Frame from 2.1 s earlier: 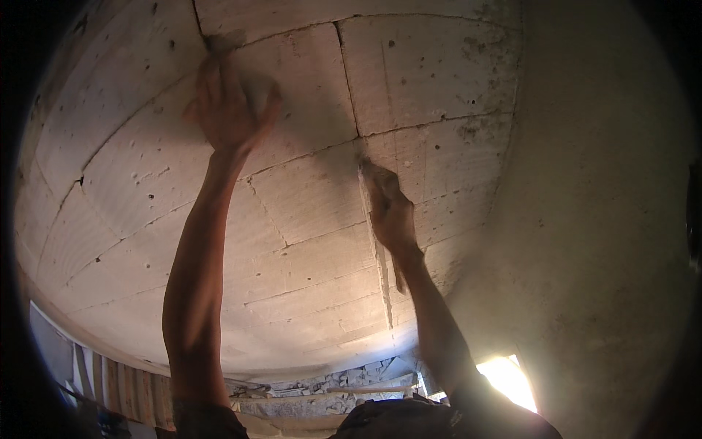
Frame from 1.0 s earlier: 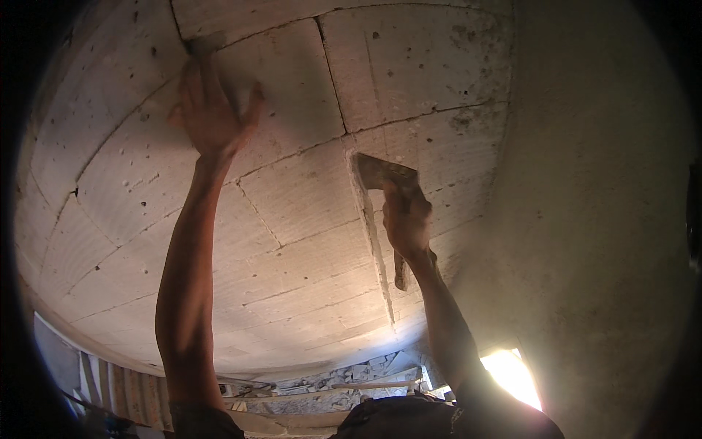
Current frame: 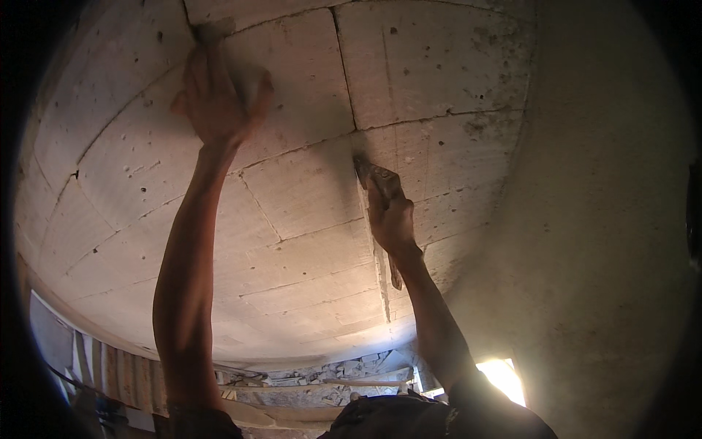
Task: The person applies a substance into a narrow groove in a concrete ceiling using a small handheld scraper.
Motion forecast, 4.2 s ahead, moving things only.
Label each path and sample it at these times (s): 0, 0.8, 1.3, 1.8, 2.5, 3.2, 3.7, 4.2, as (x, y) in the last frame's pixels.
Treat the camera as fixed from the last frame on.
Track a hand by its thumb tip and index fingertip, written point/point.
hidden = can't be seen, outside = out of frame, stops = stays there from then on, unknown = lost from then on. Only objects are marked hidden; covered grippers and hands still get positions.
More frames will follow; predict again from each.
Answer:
small hatchet with wooden handle: (383, 182) (378, 187) (382, 190) (381, 187) (411, 189) (385, 185) (425, 176) (384, 166)
right hand: (384, 186)/(387, 179) (373, 195)/(378, 185) (370, 197)/(378, 179) (366, 199)/(375, 184) (390, 194)/(393, 183) (378, 191)/(384, 175) (391, 188)/(400, 174) (377, 175)/(383, 160)

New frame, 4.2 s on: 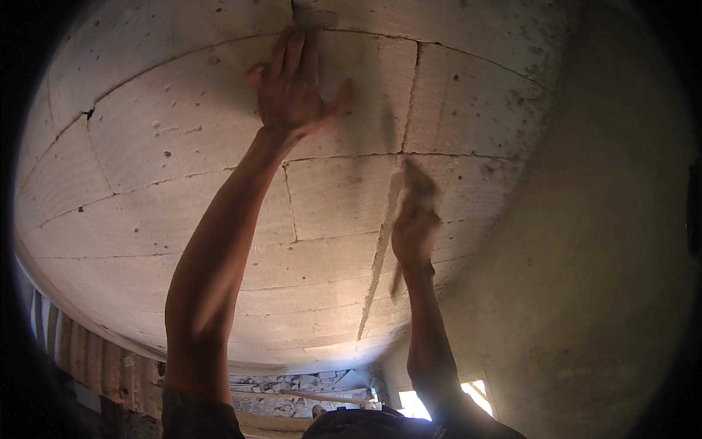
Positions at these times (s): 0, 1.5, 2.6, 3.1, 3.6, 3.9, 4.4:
small hatchet with wooden handle: (419, 188) (423, 176) (433, 181) (421, 183) (431, 178) (422, 181) (440, 194)
right hand: (414, 195)/(417, 183) (416, 179)/(418, 184) (420, 184)/(421, 179) (416, 181)/(419, 177) (420, 182)/(420, 183) (416, 187)/(423, 178) (415, 195)/(422, 187)

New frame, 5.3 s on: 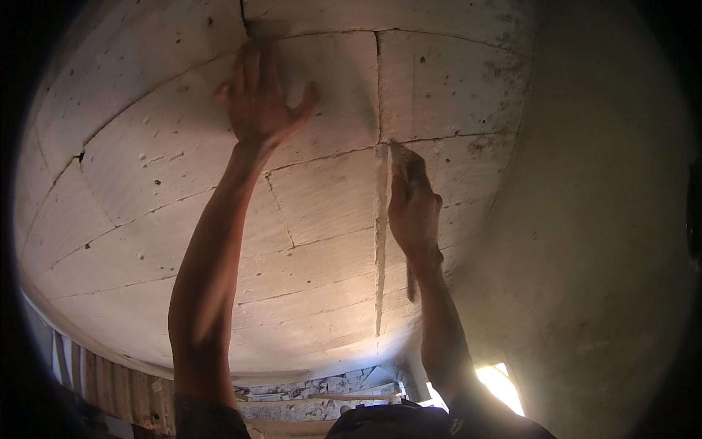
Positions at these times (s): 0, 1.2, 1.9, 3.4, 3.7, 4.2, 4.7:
small hatchet with wooden handle: (409, 169) (400, 175) (404, 166) (413, 173) (401, 178) (437, 183) (403, 165)

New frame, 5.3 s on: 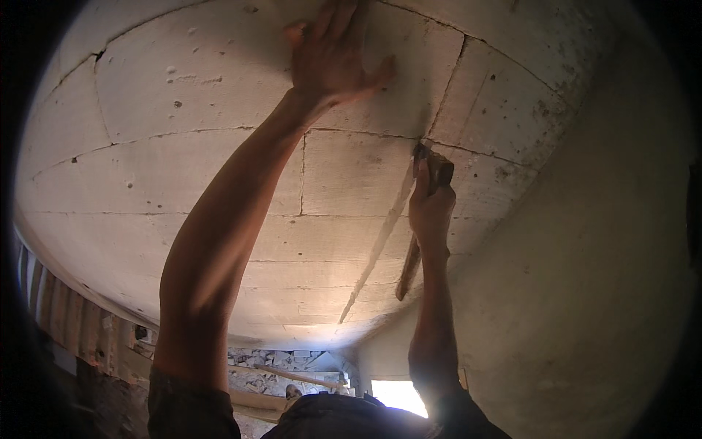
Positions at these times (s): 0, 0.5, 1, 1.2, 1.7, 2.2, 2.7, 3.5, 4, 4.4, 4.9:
small hatchet with wooden handle: (438, 170) (456, 165) (455, 167) (448, 166) (459, 180) (429, 176) (456, 187) (424, 182) (453, 167) (462, 168) (438, 169)
right hand: (435, 174)/(431, 171) (436, 178)/(448, 162) (429, 165)/(431, 175) (437, 173)/(429, 182) (435, 179)/(437, 182) (420, 184)/(426, 181) (425, 184)/(424, 188) (416, 179)/(424, 172) (433, 164)/(441, 165) (436, 166)/(438, 169) (424, 173)/(424, 182)

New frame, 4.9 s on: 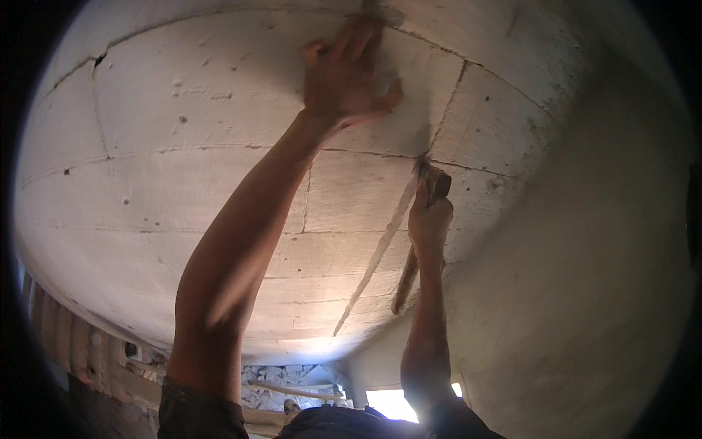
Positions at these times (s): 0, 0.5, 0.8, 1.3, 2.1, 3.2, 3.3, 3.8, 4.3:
small hatchet with wooden handle: (435, 184) (430, 183) (461, 192) (426, 189) (446, 192) (447, 206) (421, 193) (432, 199) (423, 194)
left hand: (394, 79)/(376, 30) (388, 79)/(373, 28) (390, 80)/(375, 26) (377, 80)/(363, 21) (377, 77)/(367, 20) (374, 77)/(365, 20) (377, 77)/(368, 20) (379, 75)/(367, 19) (388, 80)/(371, 25)
right hand: (423, 188)/(422, 197) (430, 191)/(439, 183) (441, 190)/(441, 186) (423, 194)/(423, 184) (432, 196)/(435, 186) (429, 198)/(433, 186) (414, 198)/(417, 188) (418, 203)/(421, 193) (418, 197)/(417, 188)

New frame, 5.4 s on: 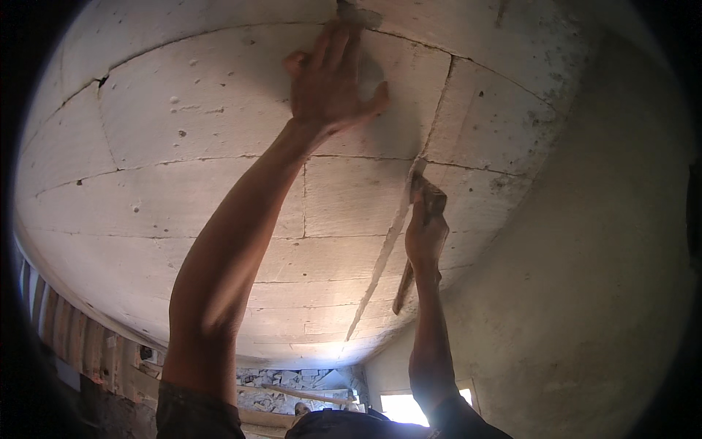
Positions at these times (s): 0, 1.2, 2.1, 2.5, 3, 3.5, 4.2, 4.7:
small hatchet with wooden handle: (430, 198) (453, 197) (431, 186) (431, 187) (449, 192) (422, 199) (414, 231) hidden
left hand: (383, 84)/(358, 30) (382, 82)/(356, 29) (379, 83)/(358, 28) (376, 84)/(351, 28) (377, 85)/(357, 27) (379, 88)/(355, 23) (371, 93)/(340, 27) (369, 95)/(339, 24)
right hand: (425, 197)/(428, 191) (435, 197)/(443, 189) (426, 186)/(426, 181) (421, 190)/(423, 186) (432, 189)/(435, 184) (414, 201)/(416, 195) (406, 237)/(408, 220) (404, 421)/(410, 413)

